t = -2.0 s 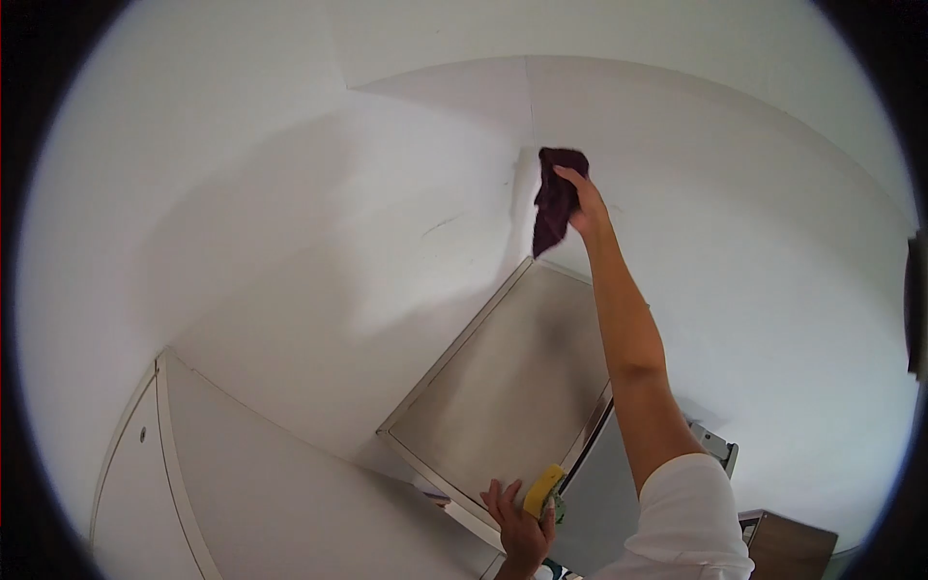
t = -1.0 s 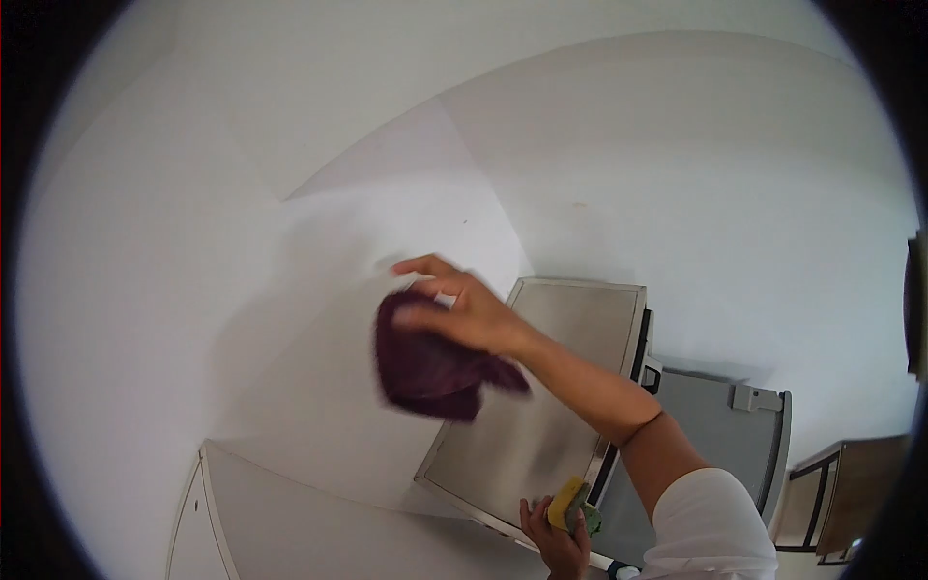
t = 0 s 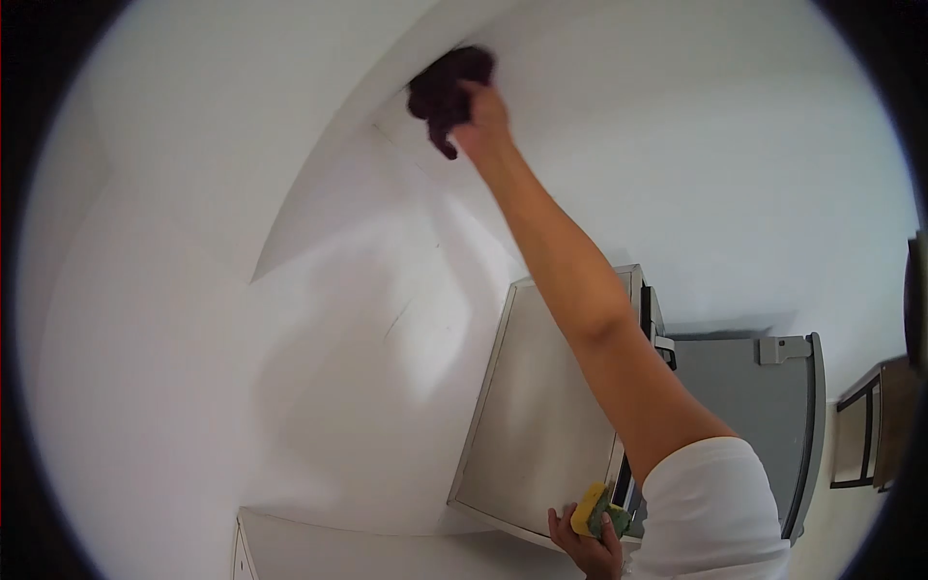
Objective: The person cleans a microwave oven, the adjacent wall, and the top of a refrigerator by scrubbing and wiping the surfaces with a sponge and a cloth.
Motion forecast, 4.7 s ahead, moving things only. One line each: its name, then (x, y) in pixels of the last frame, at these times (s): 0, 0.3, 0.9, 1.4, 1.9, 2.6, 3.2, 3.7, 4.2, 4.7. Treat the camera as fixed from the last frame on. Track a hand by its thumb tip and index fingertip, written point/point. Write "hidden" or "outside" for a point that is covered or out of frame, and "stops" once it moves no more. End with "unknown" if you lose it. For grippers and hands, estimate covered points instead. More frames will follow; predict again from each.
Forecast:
maroon cloth: (445, 88) (498, 124) (397, 172) (570, 90) (357, 199) (356, 225) (394, 133) (469, 170) (461, 95) (456, 162)
right hand: (460, 77)/(468, 55) (498, 125)/(505, 96) (368, 142)/(368, 117) (547, 95)/(576, 80) (325, 232)/(344, 189) (361, 226)/(364, 187) (377, 141)/(387, 109) (415, 170)/(412, 163) (459, 107)/(457, 72) (466, 167)/(449, 143)

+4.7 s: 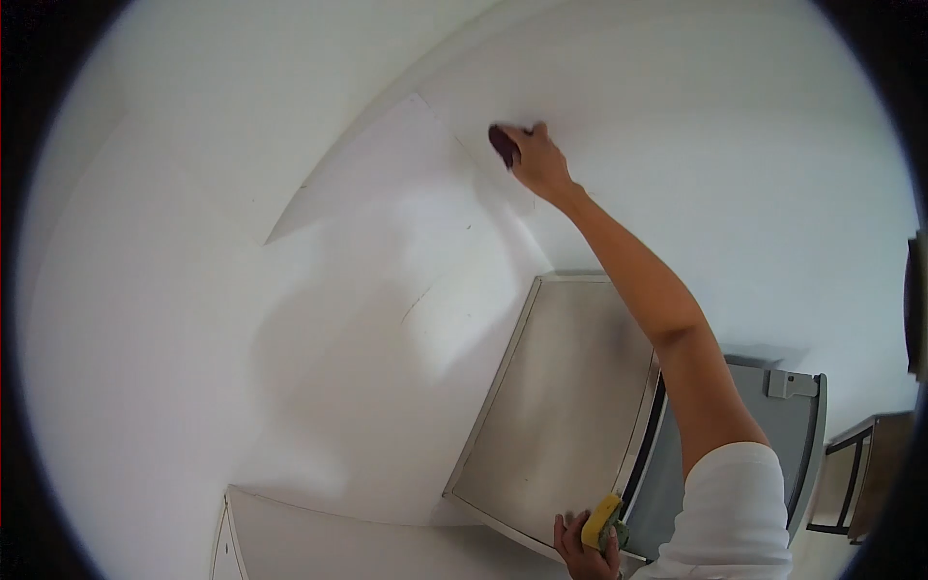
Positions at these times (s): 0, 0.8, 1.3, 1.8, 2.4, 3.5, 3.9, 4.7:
maroon cloth: (505, 144) (603, 192) (597, 195) (611, 201) (613, 217) (613, 231) (611, 231) (623, 236)
right hand: (514, 150)/(499, 122) (608, 197)/(586, 183) (596, 202)/(579, 180) (601, 201)/(581, 184) (605, 219)/(597, 212) (609, 224)/(598, 214) (606, 226)/(596, 215) (621, 227)/(606, 215)

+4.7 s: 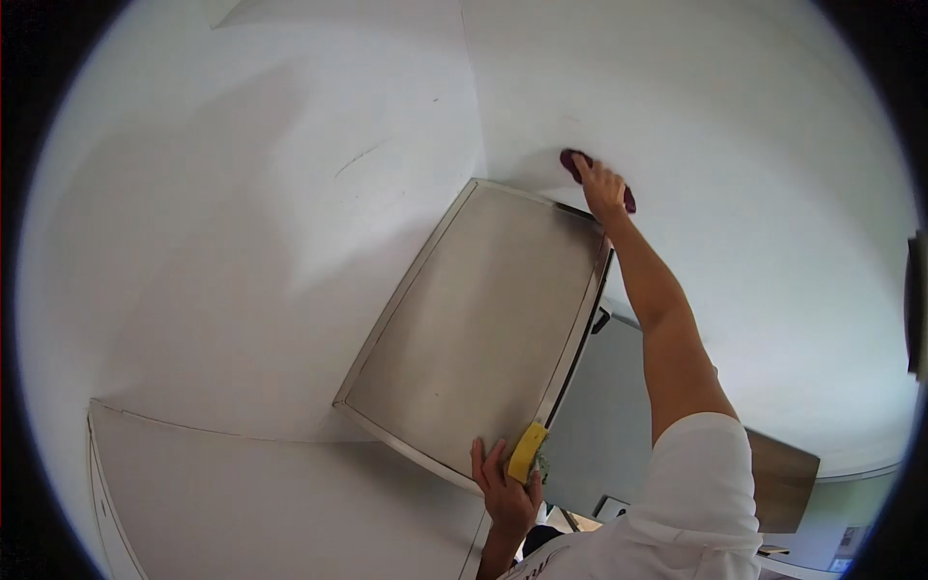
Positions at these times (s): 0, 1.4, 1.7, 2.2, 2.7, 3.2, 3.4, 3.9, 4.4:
maroon cloth: (586, 171) (578, 156) (576, 168) (364, 186) (362, 196) (404, 198) (403, 224) (380, 235) (372, 220)
right hand: (586, 163)/(577, 146) (583, 153)/(570, 133) (574, 163)/(565, 151) (355, 190)/(360, 176) (341, 206)/(345, 190) (389, 198)/(388, 190) (384, 221)/(388, 207) (373, 239)/(368, 225) (360, 222)/(362, 208)

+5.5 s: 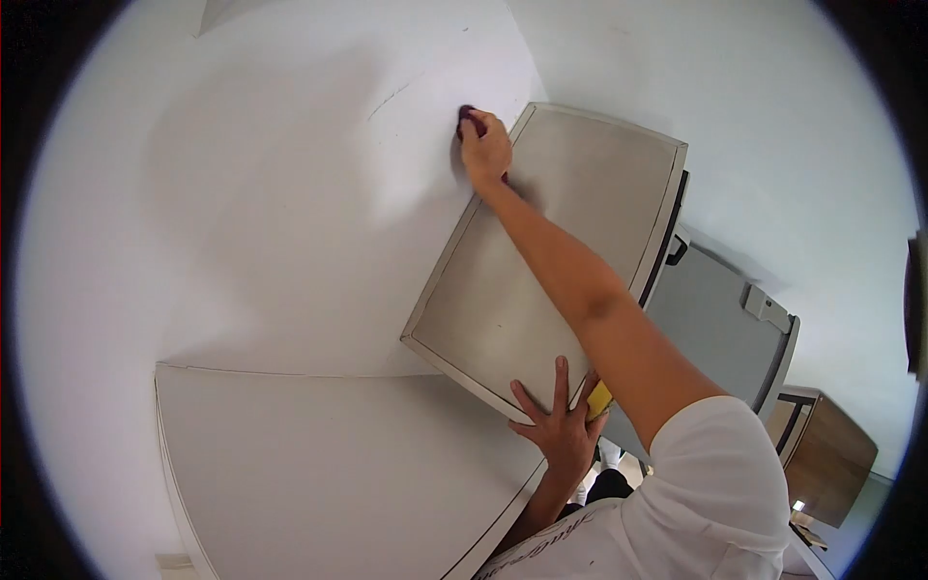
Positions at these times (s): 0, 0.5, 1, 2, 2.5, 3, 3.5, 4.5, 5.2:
maroon cloth: (473, 125) (432, 97) (401, 124) (433, 84) (420, 93) (481, 46) (507, 39) (455, 263) (516, 108)
right hand: (462, 118)/(467, 111) (412, 92)/(418, 82) (387, 125)/(391, 113) (418, 73)/(424, 65) (403, 84)/(410, 74) (469, 32)/(474, 26) (497, 27)/(504, 26) (442, 226)/(444, 218) (502, 99)/(514, 80)

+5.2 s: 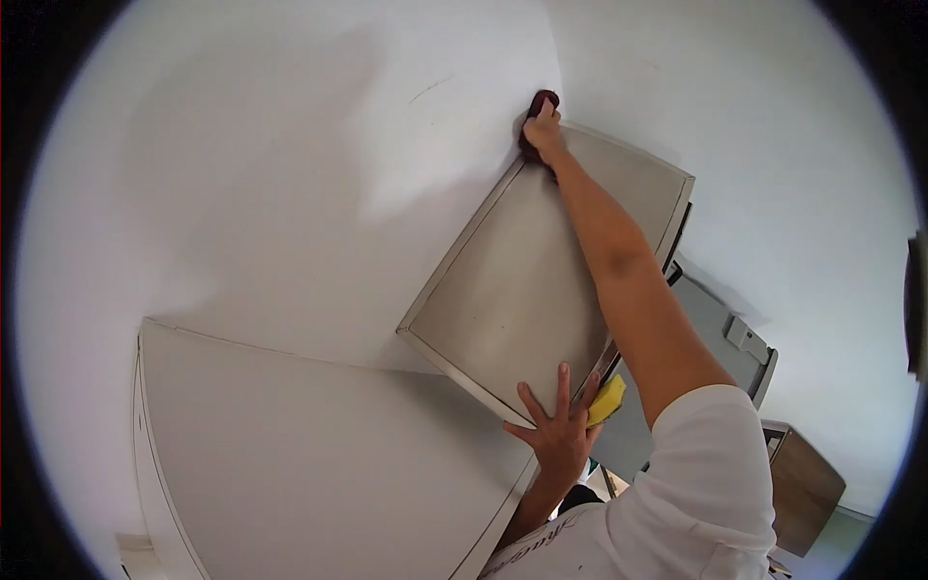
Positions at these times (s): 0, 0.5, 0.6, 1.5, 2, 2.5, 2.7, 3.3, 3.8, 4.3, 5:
maroon cloth: (539, 122) (445, 332) (416, 360) (589, 176) (581, 319) (677, 237) (616, 367) (586, 159) (452, 316) (613, 271) (587, 387)
yellow and green sponge: (606, 400) (609, 415) (609, 417) (614, 448) (585, 451) (552, 449) (555, 442) (542, 431) (539, 433) (550, 457) (652, 434)
left hand: (595, 425)/(595, 372) (593, 418)/(585, 383) (593, 417)/(580, 385) (613, 453)/(610, 424) (589, 445)/(581, 427) (533, 429)/(521, 406) (535, 423)/(523, 403) (538, 422)/(524, 399) (543, 424)/(529, 406) (532, 429)/(518, 407) (651, 427)/(648, 422)
right hand: (529, 111)/(541, 94) (424, 341)/(403, 330) (408, 352)/(385, 345) (590, 181)/(583, 163) (598, 339)/(583, 329) (678, 231)/(691, 215) (614, 375)/(625, 353) (580, 163)/(576, 147) (457, 347)/(441, 337) (612, 290)/(600, 274) (589, 404)/(579, 401)

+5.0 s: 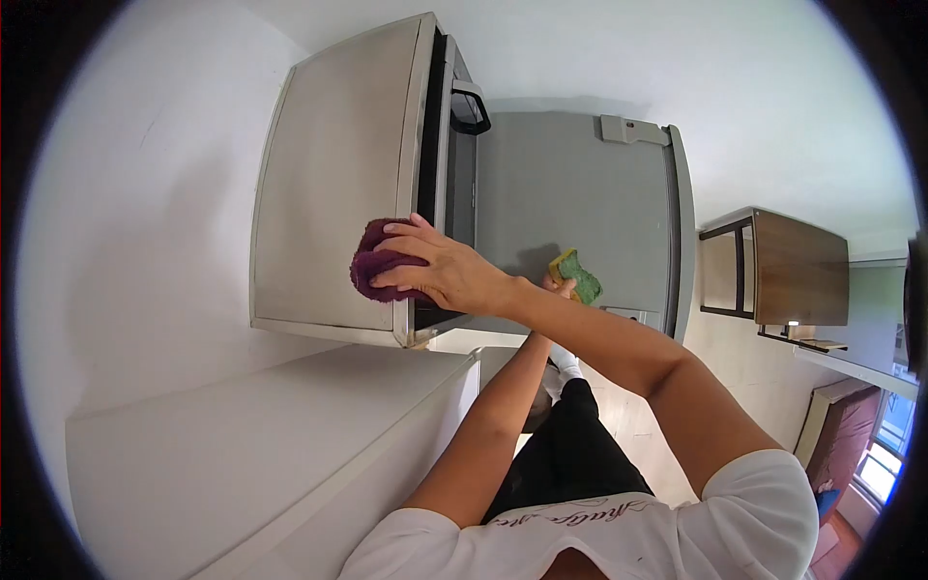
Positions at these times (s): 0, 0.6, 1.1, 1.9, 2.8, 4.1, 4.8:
maroon cloth: (381, 261) (439, 104) (438, 143) (455, 80) (454, 49) (434, 209) hidden
left hand: (573, 271)/(568, 268) (561, 280)/(556, 263) (382, 285)/(367, 269) (390, 311)/(373, 274) stops
right hand: (405, 278)/(378, 280) (432, 117)/(431, 95) (438, 166)/(433, 156) (431, 79)/(443, 55) (424, 53)/(430, 34) (440, 251)/(419, 246) (426, 75)/(426, 69)

